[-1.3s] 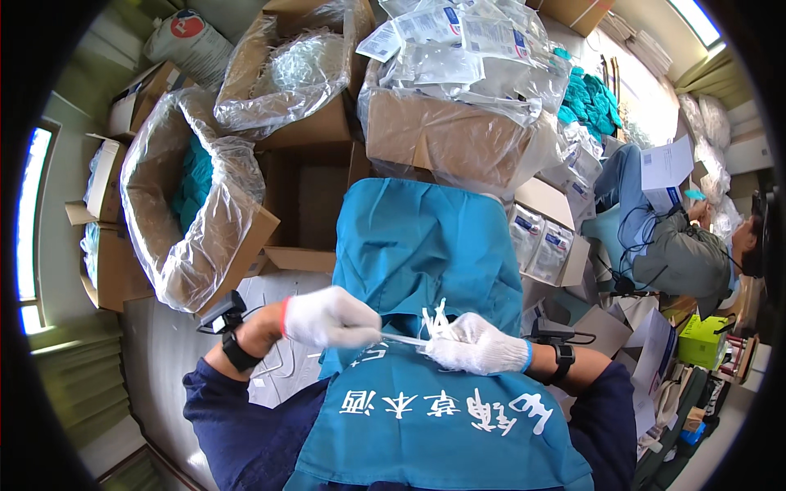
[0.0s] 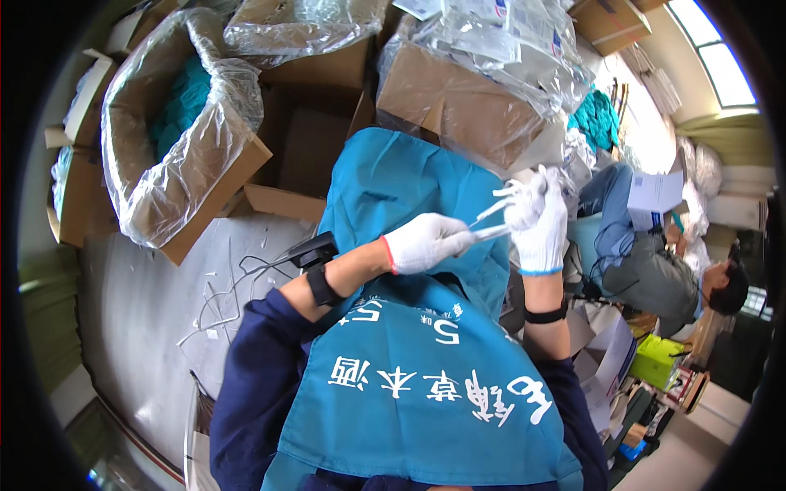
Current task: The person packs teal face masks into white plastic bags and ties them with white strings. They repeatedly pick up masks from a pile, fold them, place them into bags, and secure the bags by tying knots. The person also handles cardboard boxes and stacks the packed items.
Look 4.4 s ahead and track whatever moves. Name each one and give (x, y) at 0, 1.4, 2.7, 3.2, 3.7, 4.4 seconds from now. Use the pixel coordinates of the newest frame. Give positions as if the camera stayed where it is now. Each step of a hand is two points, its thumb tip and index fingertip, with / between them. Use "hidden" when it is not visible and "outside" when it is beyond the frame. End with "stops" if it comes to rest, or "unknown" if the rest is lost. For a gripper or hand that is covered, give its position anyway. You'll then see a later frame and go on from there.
bunch of white elastic straps: (516, 203) (496, 243) (412, 216) hidden hidden hidden
left hand: (470, 239)/(456, 255) (356, 124)/(349, 116) (393, 207)/(394, 206) (297, 9)/(289, 21) (349, 148)/(350, 142) (379, 190)/(381, 184)
right hand: (546, 170)/(540, 197) (496, 230)/(490, 248) (469, 218)/(437, 215) (464, 233)/(463, 244) (472, 233)/(473, 249) (481, 233)/(479, 246)

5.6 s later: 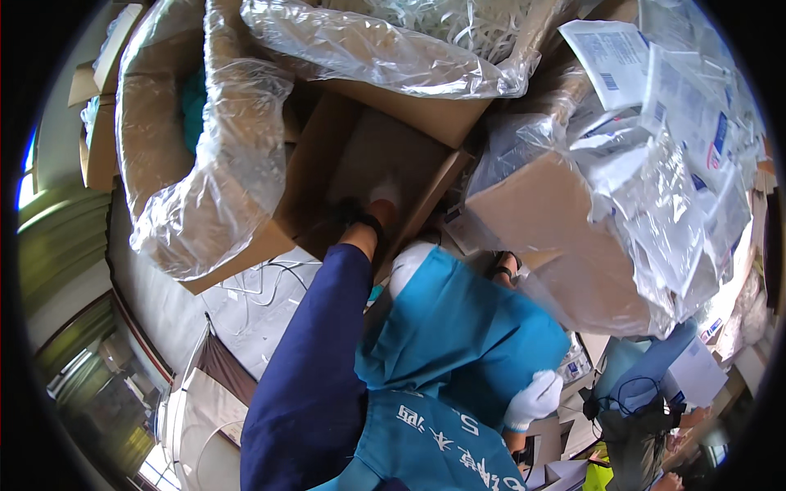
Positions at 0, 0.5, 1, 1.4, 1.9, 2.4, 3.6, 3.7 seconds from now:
white plastic mask bag: (557, 352) (557, 352) (557, 352) (557, 352) (557, 352) (547, 338) (527, 402) (497, 403)
left hand: (397, 190)/(396, 176) (390, 180)/(388, 179) (365, 192)/(365, 193) unknown
right hand: (552, 373)/(539, 379) (552, 372)/(539, 377) (548, 357)/(537, 363) (545, 355)/(534, 360) (550, 363)/(549, 359) (560, 346)/(576, 336) (554, 420)/(558, 414) (529, 423)/(534, 413)

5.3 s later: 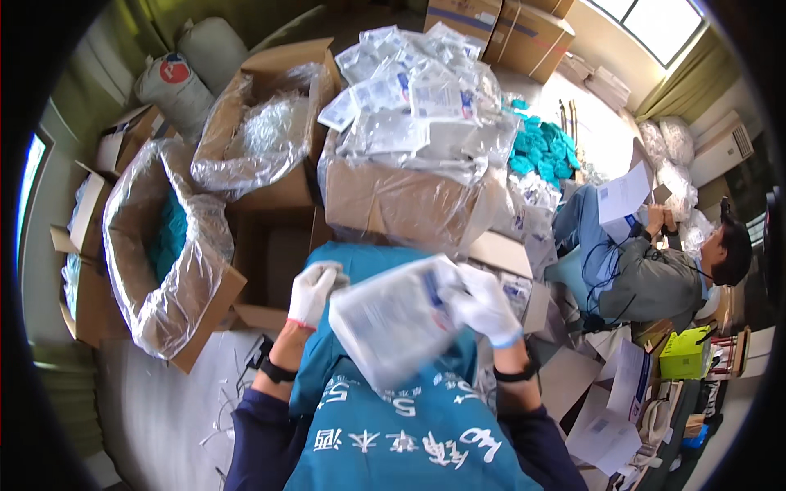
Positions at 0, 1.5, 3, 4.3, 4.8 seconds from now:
white plastic mask bag: (395, 319) (395, 347) (378, 347) (399, 293) (386, 288)
left hand: (331, 267)/(340, 266) (402, 324)/(405, 320) (379, 320)/(379, 317) (366, 305)/(381, 295) (358, 292)/(366, 279)
right hand: (460, 291)/(458, 292) (420, 318)/(426, 309) (382, 297)/(394, 298) (438, 307)/(428, 290) (428, 313)/(419, 299)

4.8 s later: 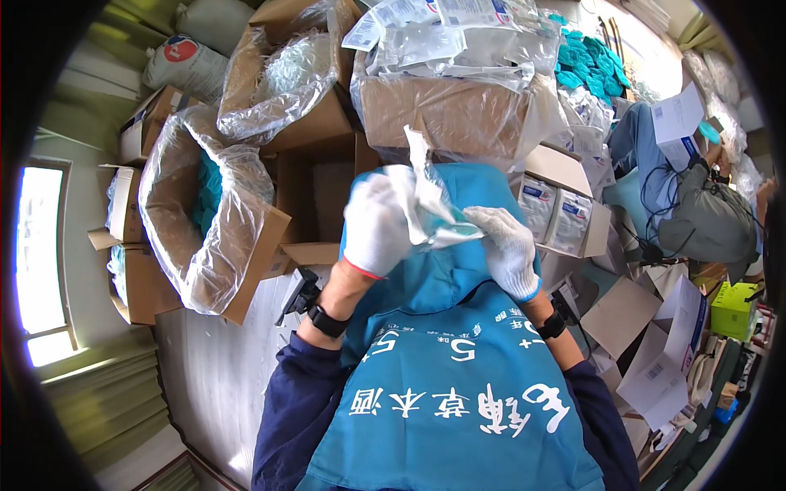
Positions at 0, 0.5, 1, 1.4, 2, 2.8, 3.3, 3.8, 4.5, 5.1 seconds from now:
white plastic mask bag: (436, 203) (450, 195) (436, 201) (440, 199) (510, 115) (475, 55) (472, 43) stops
teal face mask: hidden hidden hidden (427, 232) (357, 188) (338, 167) (353, 126) (383, 167) (411, 169) (386, 176)
teal face mask: (450, 228) (363, 272) (381, 286) (392, 295) (337, 262) (318, 227) (346, 208) (387, 248) (387, 294) (403, 258)
left hand: (405, 209)/(412, 194) (359, 226)/(365, 218) (426, 248)/(432, 234) (419, 243)/(424, 224) (343, 209)/(332, 214) (314, 180)/(303, 178) (322, 143)/(327, 137) (361, 170)/(376, 181) (385, 182)/(406, 219) (381, 186)/(374, 171)
right hand: (485, 229)/(474, 213) (491, 226)/(484, 212) (484, 228)/(478, 211) (479, 227)/(474, 212) (551, 140)/(549, 151) (436, 88)/(445, 91) (373, 153)/(368, 133) (406, 187)/(412, 213) (438, 145)/(414, 152) (415, 184)/(415, 197)

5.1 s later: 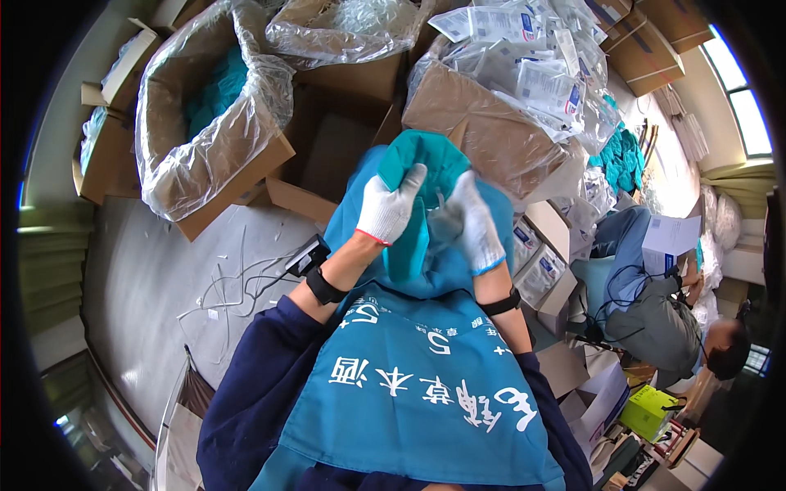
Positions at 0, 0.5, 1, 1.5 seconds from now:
teal face mask: (427, 161) (462, 240) (369, 150) (194, 79)
teal face mask: (408, 244) (418, 293) (403, 218) (441, 199)
left hand: (422, 168)/(419, 150) (450, 237)/(446, 238) (368, 149)/(365, 140) (315, 132)/(327, 107)
right hand: (448, 182)/(441, 192) (516, 161)/(519, 172) (402, 243)/(401, 231) (441, 221)/(439, 227)

